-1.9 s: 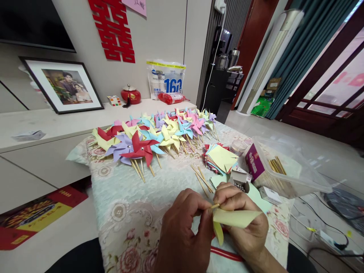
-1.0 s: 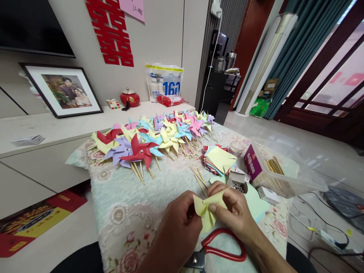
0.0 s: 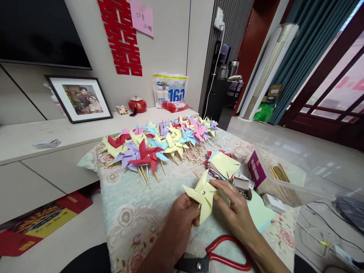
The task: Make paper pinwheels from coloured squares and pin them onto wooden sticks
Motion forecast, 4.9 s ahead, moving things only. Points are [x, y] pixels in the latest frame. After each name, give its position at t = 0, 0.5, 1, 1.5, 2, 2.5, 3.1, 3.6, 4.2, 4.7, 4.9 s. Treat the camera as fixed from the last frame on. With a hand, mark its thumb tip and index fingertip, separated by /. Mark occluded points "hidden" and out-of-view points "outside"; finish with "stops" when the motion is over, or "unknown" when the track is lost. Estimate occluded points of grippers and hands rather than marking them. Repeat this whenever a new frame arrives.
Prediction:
yellow paper pinwheel on a stick: [204, 193] [203, 193] [206, 197] [212, 194] [199, 187] [183, 178] [197, 174] [175, 151] [166, 151] stops
left hand: [206, 212]/[205, 201] [205, 214]/[205, 201] [203, 208]/[205, 203] [201, 209]/[209, 202] [205, 204]/[202, 194] [195, 192]/[190, 187] [195, 196]/[195, 188] [199, 215]/[210, 212] [200, 210]/[210, 213] [192, 208]/[203, 207] [190, 206]/[202, 204]
right hand: [216, 195]/[209, 183] [216, 193]/[207, 189] [217, 195]/[214, 189] [216, 193]/[221, 199] [213, 195]/[207, 192] [198, 211]/[199, 218] [199, 206]/[203, 213] [181, 178]/[187, 182] [174, 172]/[178, 175] [192, 173]/[192, 174] [227, 165]/[224, 163]

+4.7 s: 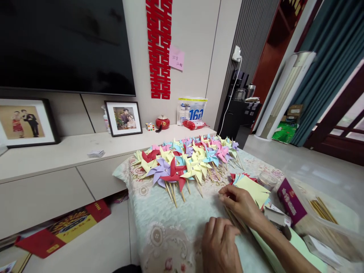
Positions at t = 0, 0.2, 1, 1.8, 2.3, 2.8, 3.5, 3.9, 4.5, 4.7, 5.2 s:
yellow paper square with slits: [254, 190] [254, 190] [250, 189] [250, 188] [248, 186] [247, 185] [248, 185] [247, 185] [246, 184] [246, 183] [257, 176]
left hand: [226, 237]/[240, 237] [221, 234]/[234, 233] [233, 214]/[242, 203] [234, 209]/[243, 196] [236, 209]/[245, 197] [236, 211]/[244, 196] [236, 210]/[244, 196] [236, 211]/[244, 197] [236, 210]/[244, 197] [234, 209]/[244, 193] [233, 206]/[242, 191]
right hand: [220, 196]/[220, 197] [260, 192]/[255, 190] [269, 198]/[257, 193] [269, 193]/[262, 181] [269, 194]/[258, 188] [273, 203]/[261, 199] [272, 201]/[261, 198] [269, 198]/[257, 196] [265, 198]/[254, 195] [264, 196]/[253, 191] [270, 190]/[260, 182]

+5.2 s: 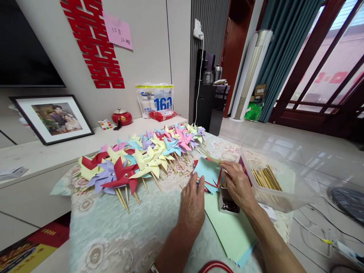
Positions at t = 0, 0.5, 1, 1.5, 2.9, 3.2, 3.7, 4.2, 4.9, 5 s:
yellow paper square with slits: [214, 160] [189, 177] [173, 200] [173, 205] [164, 209] [162, 208] [163, 207] [165, 206] [165, 209] [166, 210]
left hand: [193, 195]/[202, 177] [172, 198]/[177, 184] [162, 207]/[162, 196] [169, 212]/[167, 204] [160, 210]/[169, 197] [163, 211]/[163, 198] stops
right hand: [224, 171]/[217, 165] [202, 184]/[200, 179] [186, 201]/[187, 186] [186, 200]/[189, 178] [186, 211]/[175, 220] [185, 214]/[172, 221] [180, 215]/[170, 216] [175, 223]/[168, 226] [182, 208]/[175, 206] [185, 201]/[181, 195]

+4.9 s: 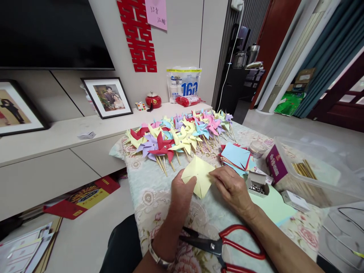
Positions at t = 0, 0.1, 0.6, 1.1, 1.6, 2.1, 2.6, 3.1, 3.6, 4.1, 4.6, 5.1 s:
yellow paper square with slits: [199, 176] [200, 177] [206, 183] [203, 185] [198, 182] [208, 191] [206, 188] [203, 182] [205, 180] [209, 181] [204, 185] [204, 198]
left hand: [199, 177]/[195, 170] [200, 178]/[196, 170] [207, 182]/[204, 173] [203, 177]/[198, 170] [198, 175]/[192, 169] [209, 182]/[206, 174] [210, 181]/[204, 178] [210, 181]/[205, 179] [202, 173]/[209, 181] [208, 188]/[208, 177] [194, 186]/[197, 188] [193, 206]/[195, 205]
right hand: [215, 178]/[210, 175] [218, 173]/[214, 168] [214, 177]/[212, 164] [216, 182]/[205, 180] [219, 188]/[203, 176] [209, 182]/[212, 188] [211, 179]/[212, 185] [211, 183]/[207, 184] [212, 180]/[214, 182] [213, 179]/[221, 184] [215, 186]/[215, 190] [218, 195]/[211, 202]

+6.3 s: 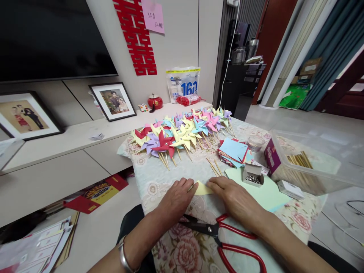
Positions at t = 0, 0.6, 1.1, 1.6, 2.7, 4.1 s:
yellow paper square with slits: [202, 189] [194, 191] [195, 189] [201, 188] [203, 181] [212, 179]
left hand: [188, 198]/[198, 186] [178, 203]/[192, 192] [178, 204]/[192, 193] [186, 203]/[195, 189] [200, 180]/[196, 179] [210, 172]/[208, 177]
right hand: [216, 193]/[203, 191] [207, 198]/[194, 189] [209, 199]/[198, 194] [221, 195]/[212, 201] [213, 168]/[207, 163] [211, 167]/[214, 172]

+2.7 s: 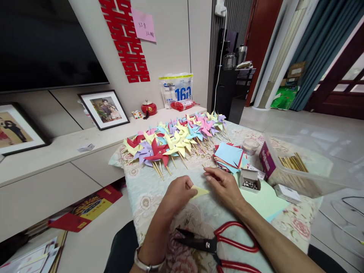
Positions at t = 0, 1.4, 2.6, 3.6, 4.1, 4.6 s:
yellow paper square with slits: [199, 191] [209, 188] [201, 174] [203, 181] [202, 182] [203, 186]
left hand: [196, 190]/[192, 189] [206, 181]/[204, 186] [198, 177]/[197, 181] [203, 179]/[200, 176] [201, 180]/[198, 176] [203, 182]/[203, 179]
right hand: [209, 177]/[203, 171] [207, 176]/[210, 180] [204, 183]/[212, 191] [209, 176]/[205, 170] [207, 178]/[206, 170] [210, 173]/[205, 171]

